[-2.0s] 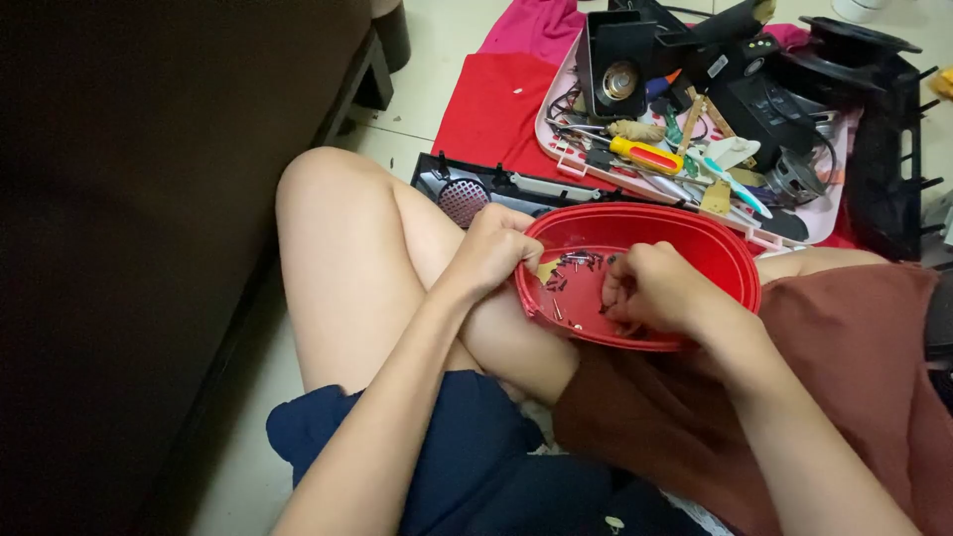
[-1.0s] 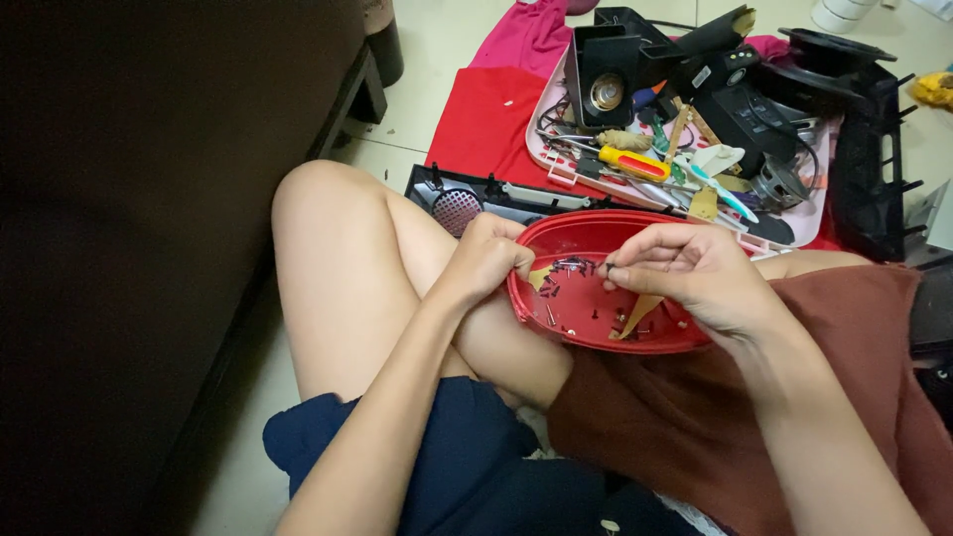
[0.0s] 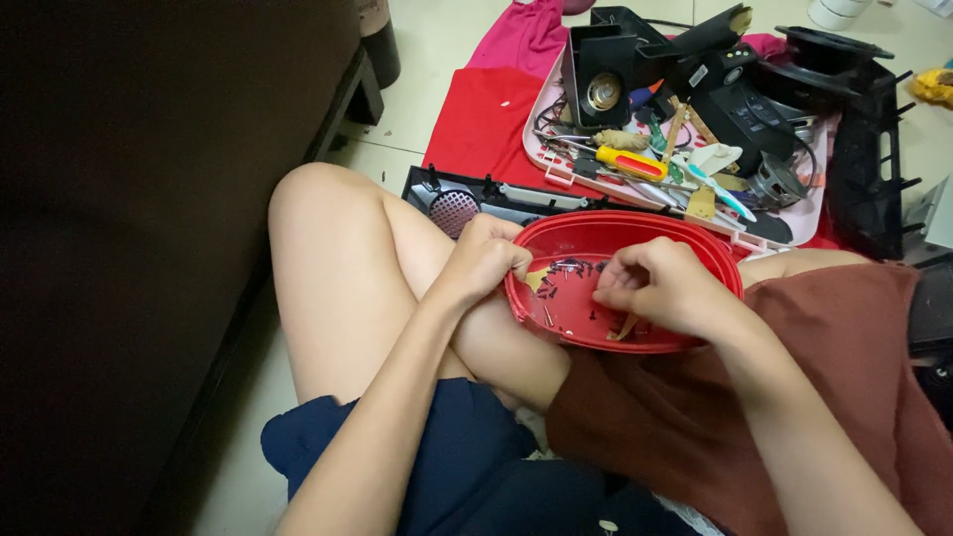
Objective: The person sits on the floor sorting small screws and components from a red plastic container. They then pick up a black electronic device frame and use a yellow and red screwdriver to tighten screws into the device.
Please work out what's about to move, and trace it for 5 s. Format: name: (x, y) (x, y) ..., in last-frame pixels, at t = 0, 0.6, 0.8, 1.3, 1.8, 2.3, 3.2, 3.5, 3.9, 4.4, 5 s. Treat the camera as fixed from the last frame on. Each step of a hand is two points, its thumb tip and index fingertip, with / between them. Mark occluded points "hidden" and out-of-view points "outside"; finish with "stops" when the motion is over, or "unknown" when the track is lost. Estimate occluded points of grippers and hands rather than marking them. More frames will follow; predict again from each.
long tan triangular piece: (628, 325) (628, 325) (628, 325) (628, 325) (625, 317) (629, 277) (613, 273) (620, 281) stops
right hand: (603, 304)/(604, 294) (602, 316)/(601, 309) (591, 304)/(572, 277) (648, 296)/(633, 290) (642, 327)/(633, 305) (667, 283)/(669, 277) (672, 270)/(668, 254) (661, 323)/(650, 320) (654, 295)/(651, 328) (670, 329)/(660, 331) (627, 287)/(619, 275)

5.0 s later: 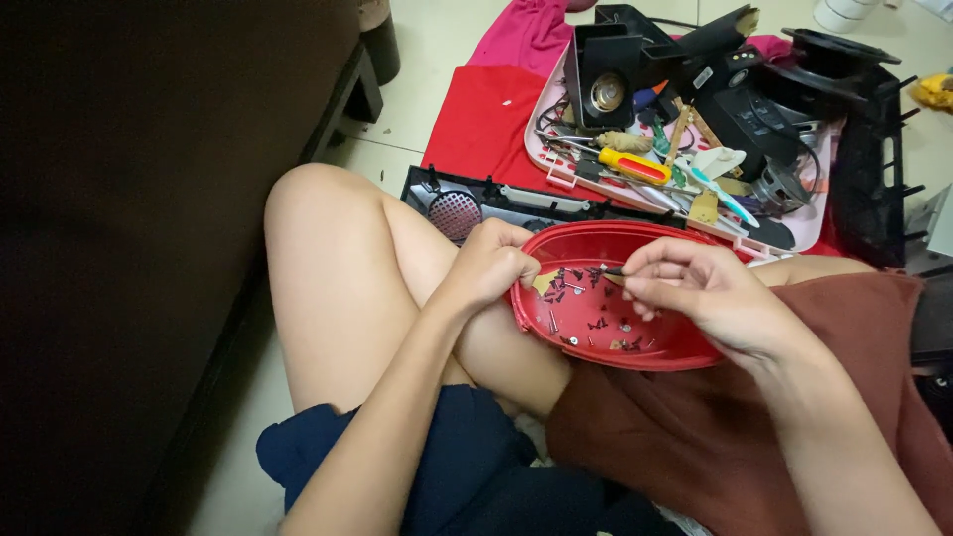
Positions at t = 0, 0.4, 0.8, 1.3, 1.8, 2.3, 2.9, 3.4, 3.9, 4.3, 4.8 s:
left hand: (522, 277)/(539, 275) (521, 277)/(537, 277) (523, 278)/(541, 277) (525, 279)/(540, 280) (524, 279)/(540, 278) (525, 280)/(543, 279) (525, 277)/(541, 278) (524, 276)/(540, 278) (524, 277)/(542, 279) (532, 289)/(539, 282) (535, 291)/(538, 282)
right hand: (637, 290)/(629, 278) (672, 263)/(670, 276) (700, 235)/(722, 266) (739, 221)/(706, 163) (732, 215)/(690, 165) (739, 197)/(755, 262) (622, 309)/(595, 277) (628, 311)/(601, 290) (645, 311)/(628, 288) (617, 299)/(605, 281) (606, 297)/(597, 286)

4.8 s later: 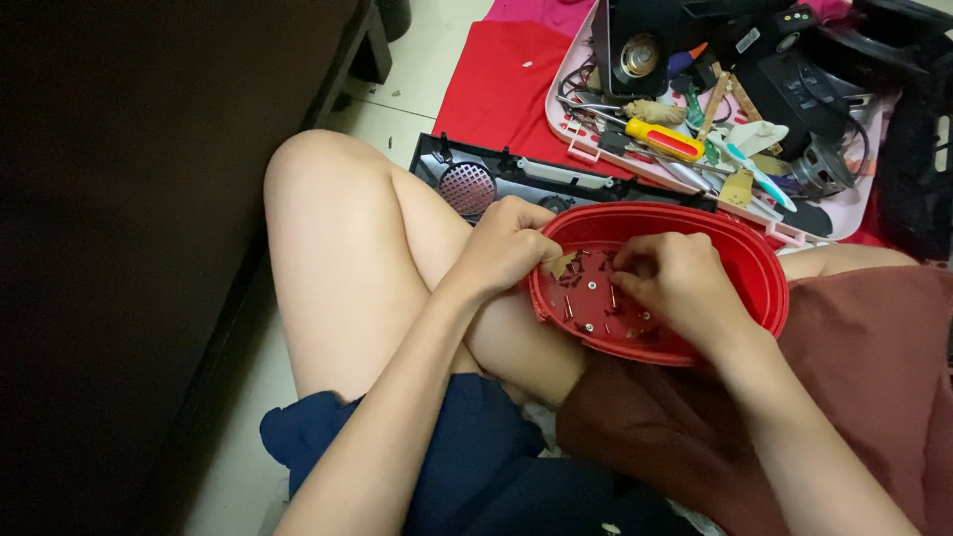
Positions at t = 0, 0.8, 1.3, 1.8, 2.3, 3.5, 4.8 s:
few small black screws: hidden hidden (645, 261) (686, 250) hidden hidden hidden
left hand: (552, 275)/(555, 266) (550, 273)/(554, 267) (546, 267)/(552, 262) (539, 261)/(555, 262) (543, 260)/(562, 261) (549, 277)/(554, 270) (540, 264)/(556, 265)
right hand: (626, 282)/(618, 271) (623, 254)/(610, 249) (700, 210)/(636, 241) (701, 235)/(674, 236) (657, 293)/(635, 259) (623, 285)/(620, 272) (679, 308)/(664, 311)

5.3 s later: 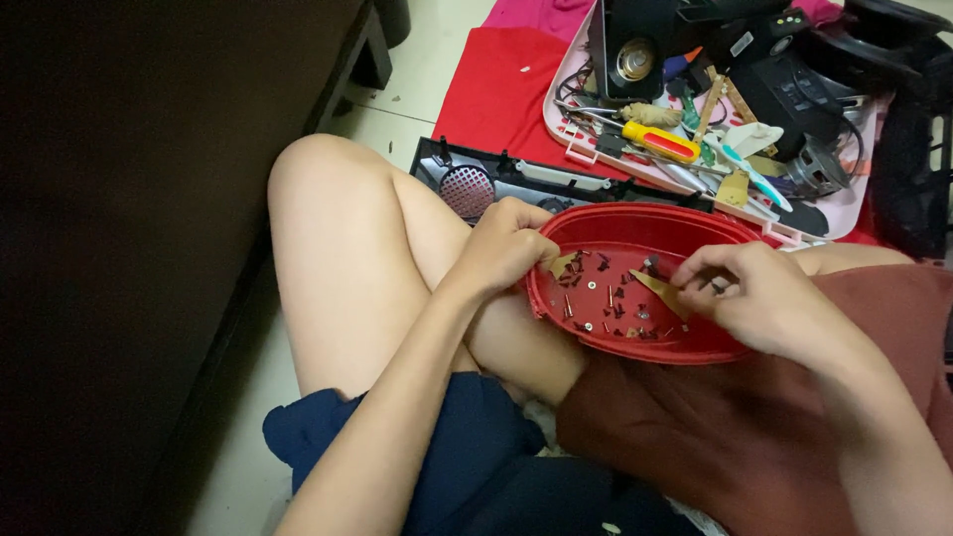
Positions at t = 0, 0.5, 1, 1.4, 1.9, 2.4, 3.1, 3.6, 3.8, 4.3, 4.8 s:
few small black screws: hidden hidden hidden hidden (655, 269) hidden hidden (721, 252) (735, 252) (777, 249) (779, 255)
right hand: (689, 299)/(678, 298) (628, 287)/(622, 275) (627, 287)/(620, 277) (640, 274)/(635, 267) (666, 249)/(652, 258) (607, 325)/(598, 307) (582, 329)/(602, 319) (787, 203)/(730, 189) (844, 193)/(713, 177) (902, 219)/(750, 169) (825, 284)/(756, 170)

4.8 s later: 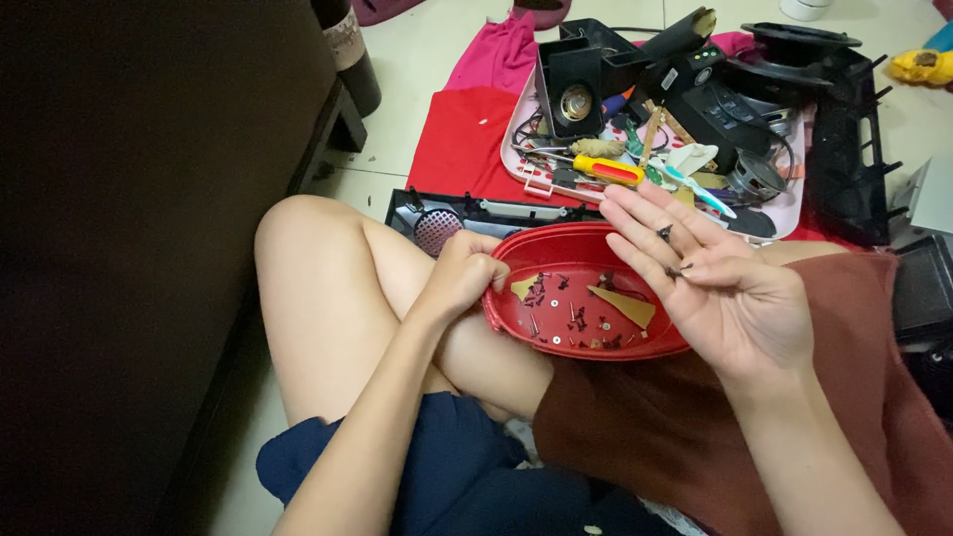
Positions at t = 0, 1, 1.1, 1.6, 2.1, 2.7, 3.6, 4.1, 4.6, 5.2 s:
few small black screws: (669, 253) (657, 263) (657, 263) (648, 261) (635, 258) (633, 275) hidden hidden hidden hidden
right hand: (703, 272)/(641, 186) (689, 273)/(623, 196) (692, 278)/(629, 198) (673, 279)/(619, 202) (647, 265)/(605, 201) (646, 240)/(601, 236) (618, 282)/(618, 309) (624, 302)/(618, 303) (626, 315)/(616, 310) (629, 323)/(613, 316)

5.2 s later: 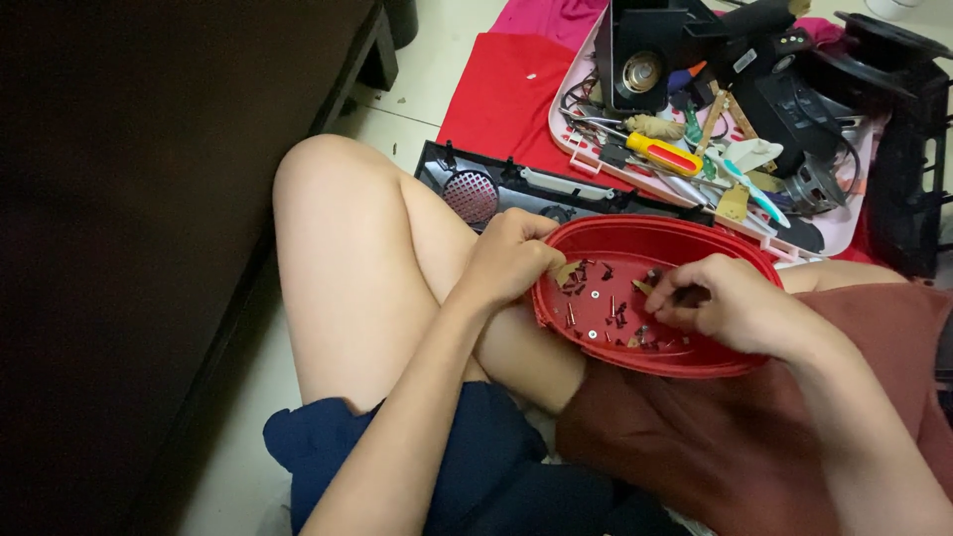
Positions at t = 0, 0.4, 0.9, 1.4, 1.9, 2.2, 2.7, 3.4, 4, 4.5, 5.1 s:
right hand: (673, 322)/(655, 312) (627, 350)/(627, 335) (641, 334)/(628, 335) (692, 278)/(683, 279) (686, 286)/(675, 287) (700, 284)/(680, 281) (645, 310)/(631, 303) (603, 308)/(592, 280) (611, 311)/(598, 278) (608, 324)/(596, 305) (663, 308)/(672, 292)

